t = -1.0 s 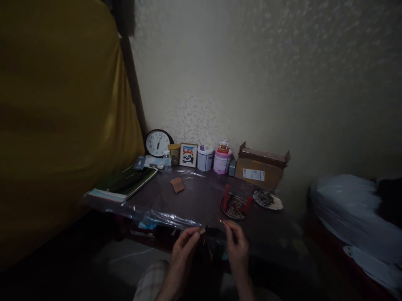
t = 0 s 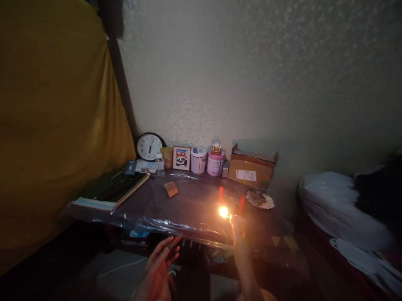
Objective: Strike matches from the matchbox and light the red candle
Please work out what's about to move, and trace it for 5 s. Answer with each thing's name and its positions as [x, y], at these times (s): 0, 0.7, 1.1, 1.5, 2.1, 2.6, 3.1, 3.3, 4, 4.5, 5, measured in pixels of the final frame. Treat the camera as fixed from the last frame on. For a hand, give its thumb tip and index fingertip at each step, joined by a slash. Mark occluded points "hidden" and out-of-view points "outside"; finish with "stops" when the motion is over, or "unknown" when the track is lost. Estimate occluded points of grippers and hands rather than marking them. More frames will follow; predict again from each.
wooden matchstick: [229, 217] [227, 212] [228, 209] [229, 207] [230, 198] [230, 192] [231, 189] [230, 188] [229, 187] [230, 184] [227, 185]
right hand: [234, 220]/[232, 218] [234, 215]/[231, 214] [234, 212]/[232, 211] [234, 209]/[234, 208] [235, 201]/[235, 201] [236, 195]/[237, 195] [234, 192]/[237, 192] [234, 192]/[236, 192] [233, 191]/[234, 191] [234, 186]/[233, 188] [231, 186]/[230, 188]

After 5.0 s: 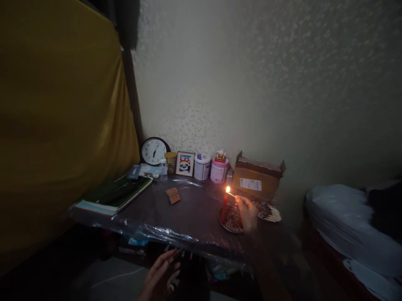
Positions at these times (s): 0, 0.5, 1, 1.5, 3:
wooden matchstick: [232, 195] [230, 196] [230, 197] [230, 198] [228, 214]
right hand: [237, 197]/[235, 199] [235, 198]/[234, 200] [235, 198]/[233, 200] [235, 199]/[233, 201] [244, 203]/[241, 213]

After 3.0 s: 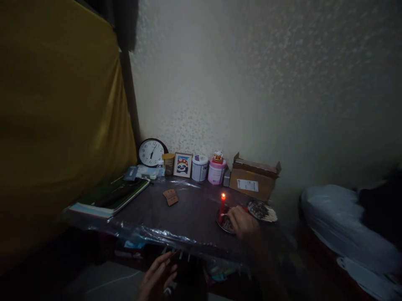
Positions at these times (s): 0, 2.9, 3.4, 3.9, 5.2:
small brown matchbox: [173, 258] hidden hidden hidden [206, 245]
wooden matchstick: [225, 214] [273, 217] hidden hidden hidden
right hand: [240, 203]/[238, 212] [275, 216]/[275, 218] [278, 217]/[275, 217] [210, 245]/[206, 252] [209, 251]/[211, 242]

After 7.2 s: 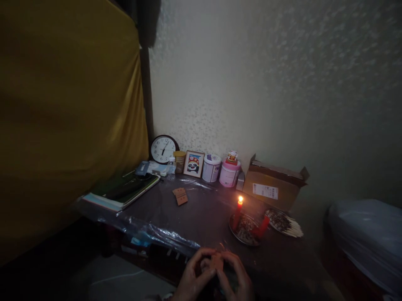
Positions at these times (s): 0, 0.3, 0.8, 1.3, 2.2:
left hand: [215, 270]/[216, 255] [215, 270]/[216, 255] [214, 269]/[216, 255] [216, 274]/[218, 256] [209, 258]/[214, 257]

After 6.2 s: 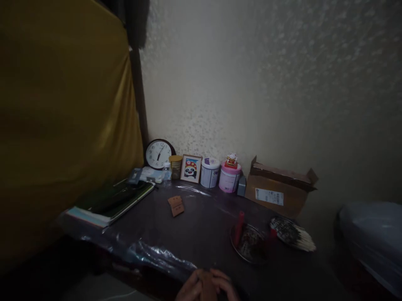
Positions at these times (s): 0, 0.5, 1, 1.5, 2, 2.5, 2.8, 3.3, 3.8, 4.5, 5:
small brown matchbox: hidden [211, 292] [209, 293] [211, 293] [210, 292] [211, 292] [211, 293] [211, 297] [209, 296] [206, 291] outside

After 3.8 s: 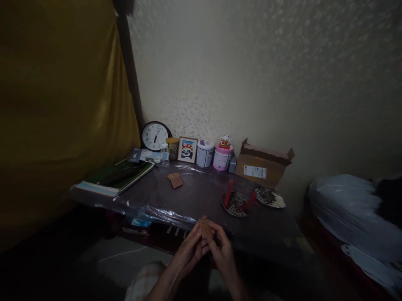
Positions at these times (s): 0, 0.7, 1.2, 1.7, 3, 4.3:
small brown matchbox: [206, 231] [204, 229] [206, 243] [205, 243] [205, 244] [206, 249]
left hand: [201, 229]/[205, 217] [199, 228]/[203, 216] [202, 236]/[212, 227] [201, 236]/[212, 231] [200, 236]/[211, 232] [202, 239]/[214, 237]
right hand: [207, 234]/[205, 225] [206, 236]/[205, 228] [215, 230]/[214, 233] [215, 232]/[212, 233] [220, 232]/[216, 232] [215, 243]/[211, 246]

